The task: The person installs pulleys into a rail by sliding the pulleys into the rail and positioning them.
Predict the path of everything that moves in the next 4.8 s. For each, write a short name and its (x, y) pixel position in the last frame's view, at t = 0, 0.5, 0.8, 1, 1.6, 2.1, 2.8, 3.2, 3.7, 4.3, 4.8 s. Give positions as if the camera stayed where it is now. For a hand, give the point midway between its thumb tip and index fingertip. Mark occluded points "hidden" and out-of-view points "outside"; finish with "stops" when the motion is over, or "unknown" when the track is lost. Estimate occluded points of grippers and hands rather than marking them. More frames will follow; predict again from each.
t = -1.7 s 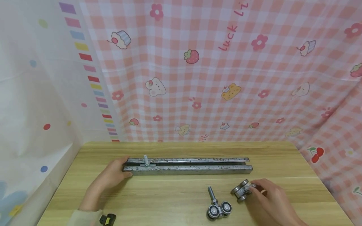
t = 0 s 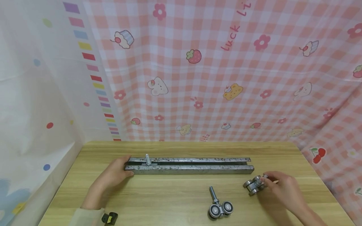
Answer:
metal four-wheel pulley with bolt: (255, 185) (261, 181) (265, 179) (267, 177) (270, 173) (268, 168) (264, 167) (262, 166) (260, 166) (258, 165) (257, 165)
right hand: (257, 174) (263, 170) (266, 168) (268, 167) (270, 162) (269, 158) (264, 156) (262, 156) (259, 156) (257, 155) (255, 154)

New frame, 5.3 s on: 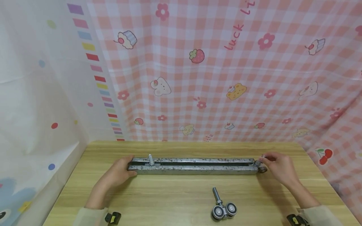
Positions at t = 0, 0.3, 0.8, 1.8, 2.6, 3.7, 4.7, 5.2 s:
metal four-wheel pulley with bolt: (258, 165) (255, 165) (252, 164) (246, 164) (241, 163) (237, 163) (228, 163) (225, 162)
right hand: (256, 155) (253, 156) (250, 156) (243, 156) (238, 155) (234, 156) (226, 156) (223, 156)

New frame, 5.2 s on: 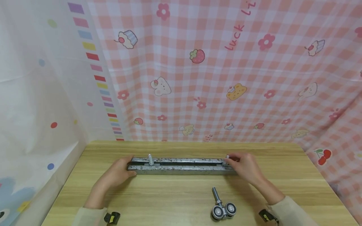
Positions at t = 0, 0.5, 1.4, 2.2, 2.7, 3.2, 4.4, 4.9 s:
metal four-wheel pulley with bolt: (225, 163) (220, 162) (213, 162) (206, 162) (204, 162) (200, 162) (192, 162) (193, 162)
right hand: (222, 156) (218, 156) (211, 156) (204, 156) (201, 157) (197, 157) (190, 159) (191, 155)

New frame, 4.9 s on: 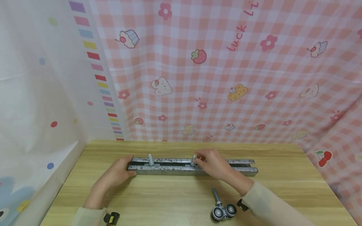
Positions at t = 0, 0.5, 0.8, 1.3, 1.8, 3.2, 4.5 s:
metal four-wheel pulley with bolt: (222, 209) (222, 209) (222, 209) (222, 209) (223, 210) (224, 217) (223, 224)
right hand: (192, 156) (202, 160) (205, 172) (208, 188) (205, 189) (213, 195) (221, 222)

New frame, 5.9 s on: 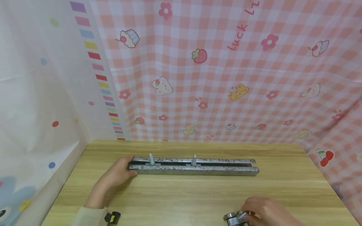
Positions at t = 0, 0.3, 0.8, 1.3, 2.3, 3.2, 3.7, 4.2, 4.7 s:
metal four-wheel pulley with bolt: (237, 219) (242, 217) (248, 210) (255, 203) (264, 192) (272, 181) (273, 175) (271, 171) (268, 169)
right hand: (238, 212) (242, 209) (247, 202) (254, 194) (264, 184) (273, 173) (273, 166) (271, 163) (267, 161)

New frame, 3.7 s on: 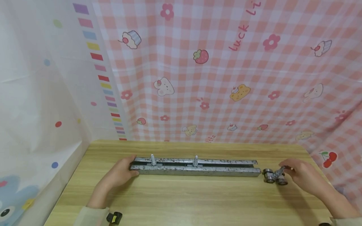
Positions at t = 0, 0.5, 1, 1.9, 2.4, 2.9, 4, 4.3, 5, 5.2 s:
metal four-wheel pulley with bolt: (275, 176) (273, 172) (270, 170) (268, 169) (267, 169) (266, 168) (261, 167) (259, 166) (253, 165) (251, 165)
right hand: (275, 167) (273, 164) (269, 162) (268, 161) (267, 160) (265, 159) (259, 160) (257, 159) (251, 159) (249, 159)

